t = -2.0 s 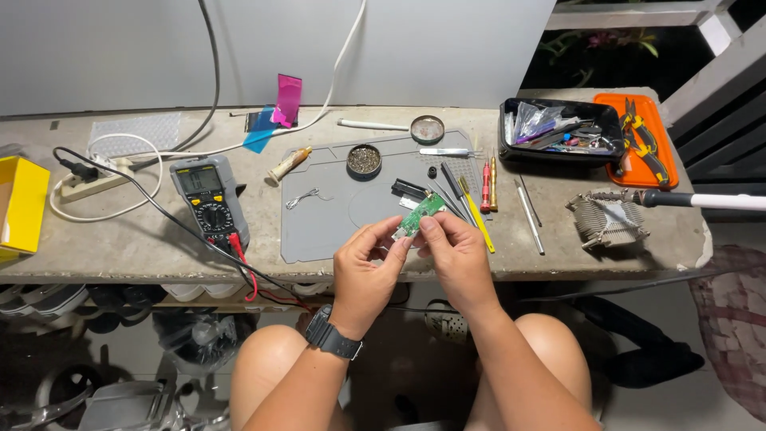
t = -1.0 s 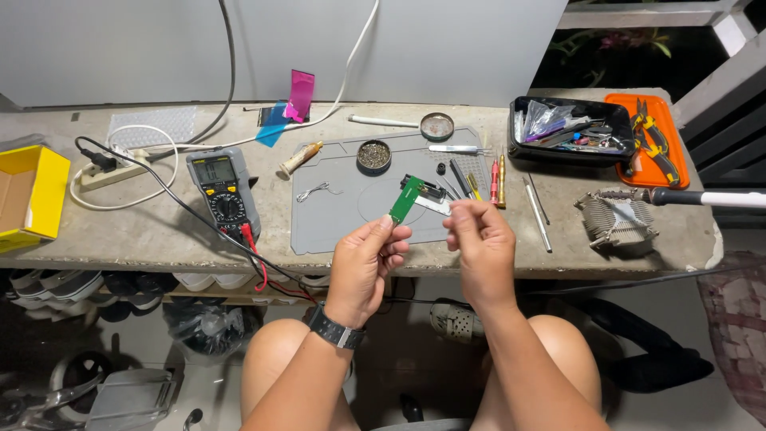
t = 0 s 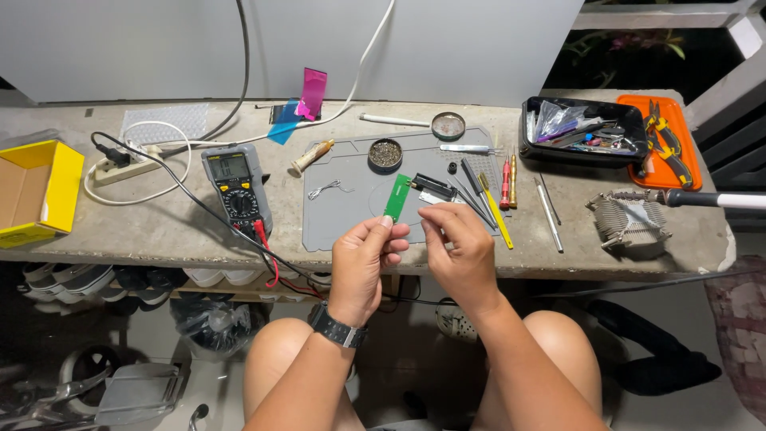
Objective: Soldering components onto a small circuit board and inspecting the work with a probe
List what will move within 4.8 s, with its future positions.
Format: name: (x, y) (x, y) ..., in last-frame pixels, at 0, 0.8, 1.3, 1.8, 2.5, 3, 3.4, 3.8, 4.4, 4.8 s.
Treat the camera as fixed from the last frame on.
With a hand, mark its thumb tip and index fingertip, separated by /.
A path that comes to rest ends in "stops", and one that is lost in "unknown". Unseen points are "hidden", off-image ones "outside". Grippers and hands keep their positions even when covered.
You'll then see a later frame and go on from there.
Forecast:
small green circuit board: (397, 199) (417, 218) (408, 219) (387, 222) (389, 225) (373, 220) (383, 222) (381, 221) (382, 224) (396, 224)
yellow-handled brush: (496, 212) (496, 212) (496, 212) (486, 194) (409, 234) (411, 234) (419, 237) (424, 232) (420, 235) (428, 227)
left hand: (387, 219)/(395, 219) (395, 216)/(396, 209) (384, 213)/(387, 203) (357, 211)/(371, 202) (360, 207)/(376, 196) (343, 204)/(361, 194) (357, 206)/(374, 198) (356, 206)/(375, 198) (358, 203)/(377, 198) (369, 205)/(385, 198)
right hand: (426, 219)/(418, 211) (503, 229)/(501, 213) (507, 225)/(505, 212) (499, 217)/(493, 196) (423, 233)/(418, 224) (422, 234)/(420, 225) (420, 238)/(417, 230) (429, 233)/(427, 228) (427, 237)/(425, 235) (431, 229)/(430, 219)

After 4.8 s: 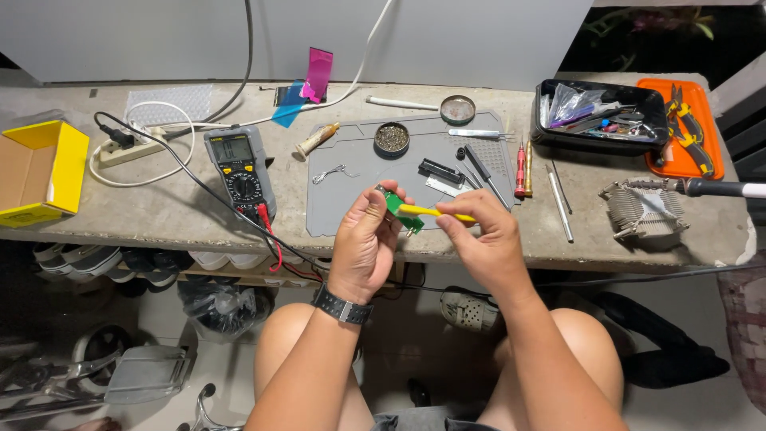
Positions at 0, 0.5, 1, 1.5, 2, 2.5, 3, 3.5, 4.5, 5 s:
small green circuit board: (402, 211) (385, 200) (372, 196) (379, 204) (401, 196) (428, 197) (415, 190) (422, 196) (428, 207) (428, 210)
yellow-handled brush: (434, 213) (433, 217) (459, 204) (467, 189) (469, 185) (457, 190) (456, 188) (459, 190) (451, 204) (446, 205)
left hand: (374, 191)/(392, 184) (357, 182)/(375, 174) (337, 178)/(355, 167) (350, 182)/(364, 169) (373, 187)/(380, 195) (418, 205)/(421, 201) (402, 204)/(407, 195) (402, 207)/(409, 200) (407, 208)/(417, 202) (406, 211)/(415, 207)
right hand: (437, 217)/(437, 207) (432, 225)/(432, 214) (461, 208)/(461, 198) (470, 191)/(466, 184) (466, 195)/(461, 193) (452, 197)/(442, 196) (456, 197)/(459, 179) (463, 196)/(461, 188) (460, 206)/(454, 203) (454, 209)/(447, 207)

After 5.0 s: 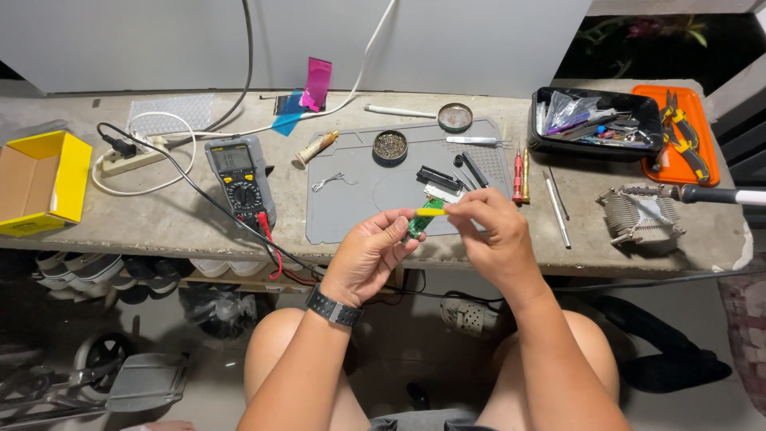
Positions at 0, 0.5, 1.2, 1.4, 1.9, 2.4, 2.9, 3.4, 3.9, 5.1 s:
small green circuit board: (425, 217) (419, 225) (416, 225) (405, 217) (412, 225) (410, 227) (427, 227) (424, 231) (420, 232) (408, 228)
yellow-handled brush: (443, 212) (455, 202) (436, 220) (474, 198) (431, 224) (467, 205) (483, 213) (474, 212) (441, 216) (442, 209)
left hand: (403, 218)/(412, 214) (404, 226)/(409, 220) (401, 225)/(406, 217) (388, 222)/(392, 213) (401, 229)/(402, 217) (398, 229)/(400, 217) (415, 229)/(417, 219) (415, 226)/(431, 221) (412, 224)/(430, 222) (398, 221)/(418, 224)
right hand: (451, 216)/(443, 214) (472, 204)/(459, 208) (456, 223)/(441, 227) (490, 206)/(476, 203) (456, 230)/(439, 231) (483, 215)/(468, 210) (447, 211)/(443, 210) (441, 211)/(440, 206) (436, 214)/(431, 205) (455, 207)/(444, 209)

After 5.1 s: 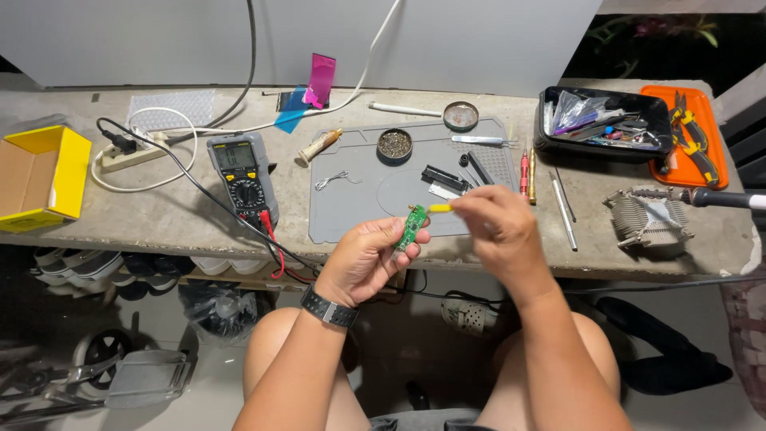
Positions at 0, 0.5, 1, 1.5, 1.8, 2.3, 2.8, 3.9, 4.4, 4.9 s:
small green circuit board: (412, 227) (415, 238) (417, 234) (418, 235) (414, 232) (428, 235) (446, 218) (424, 194) (421, 191) (410, 190)
yellow-handled brush: (448, 208) (432, 224) (456, 202) (438, 217) (442, 214) (476, 216) (496, 203) (435, 220) (433, 220) (462, 199)
left hand: (402, 220)/(423, 223) (408, 225)/(428, 229) (407, 227)/(427, 227) (410, 226)/(430, 224) (407, 224)/(425, 222) (420, 229)/(438, 222) (431, 243)/(443, 232) (410, 219)/(422, 236) (408, 218)/(420, 237) (399, 214)/(410, 232)
right hand: (461, 207)/(450, 209) (449, 218)/(436, 225) (473, 203)/(459, 205) (456, 218)/(440, 219) (457, 216)/(442, 216) (450, 212)/(445, 221) (471, 196)/(468, 212) (436, 221)/(425, 217) (434, 223)/(424, 218) (463, 203)/(455, 192)

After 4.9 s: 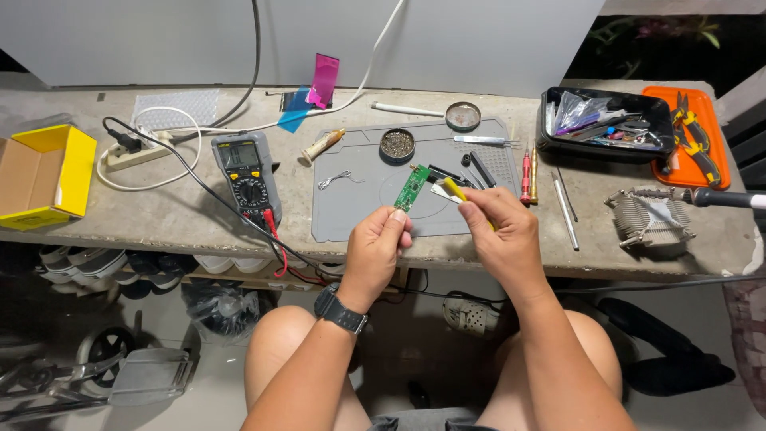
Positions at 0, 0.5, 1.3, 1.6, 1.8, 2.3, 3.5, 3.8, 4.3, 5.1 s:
small green circuit board: (412, 189) (417, 201) (415, 206) (416, 211) (416, 208) (419, 207) (420, 207) (422, 206) (420, 205) (418, 199)
yellow-handled brush: (463, 199) (446, 203) (449, 207) (448, 206) (450, 206) (441, 215) (460, 199) (441, 217) stops
left hand: (401, 213)/(411, 232) (406, 220)/(415, 238) (406, 228)/(410, 244) (407, 229)/(411, 245) (405, 228)/(409, 244) (406, 228)/(410, 244) (405, 226)/(409, 245) (407, 226)/(412, 244) (404, 226)/(408, 243) (402, 219)/(410, 235)
right hand: (464, 202)/(456, 191) (449, 207)/(446, 202) (453, 213)/(450, 209) (452, 215)/(450, 211) (451, 214)/(450, 211) (438, 225)/(435, 222) (468, 202)/(462, 203) (443, 215)/(436, 213) stops

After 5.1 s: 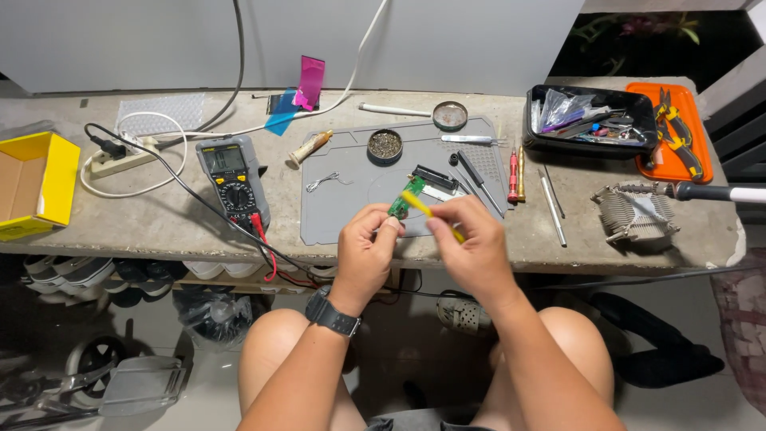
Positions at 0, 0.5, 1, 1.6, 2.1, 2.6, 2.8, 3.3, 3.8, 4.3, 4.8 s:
small green circuit board: (407, 199) (389, 181) (406, 190) (418, 208) (422, 213) (405, 208) (404, 210) (404, 210) (407, 209) (404, 210) (413, 208)
yellow-handled brush: (430, 214) (432, 220) (433, 209) (434, 214) (432, 220) (451, 200) (442, 206) (434, 205) (460, 190) (432, 209) (471, 213)
left hand: (392, 220)/(400, 236) (379, 208)/(397, 223) (395, 214)/(406, 233) (403, 230)/(403, 245) (404, 231)/(398, 253) (390, 225)/(395, 246) stops
right hand: (429, 220)/(426, 212) (427, 228)/(424, 222) (433, 213)/(432, 206) (444, 219)/(433, 216) (435, 225)/(428, 222) (459, 207)/(453, 205) (445, 213)/(441, 211) (445, 214)/(438, 214) (468, 197)/(464, 195) (441, 218)/(433, 219) (443, 211)/(440, 203)

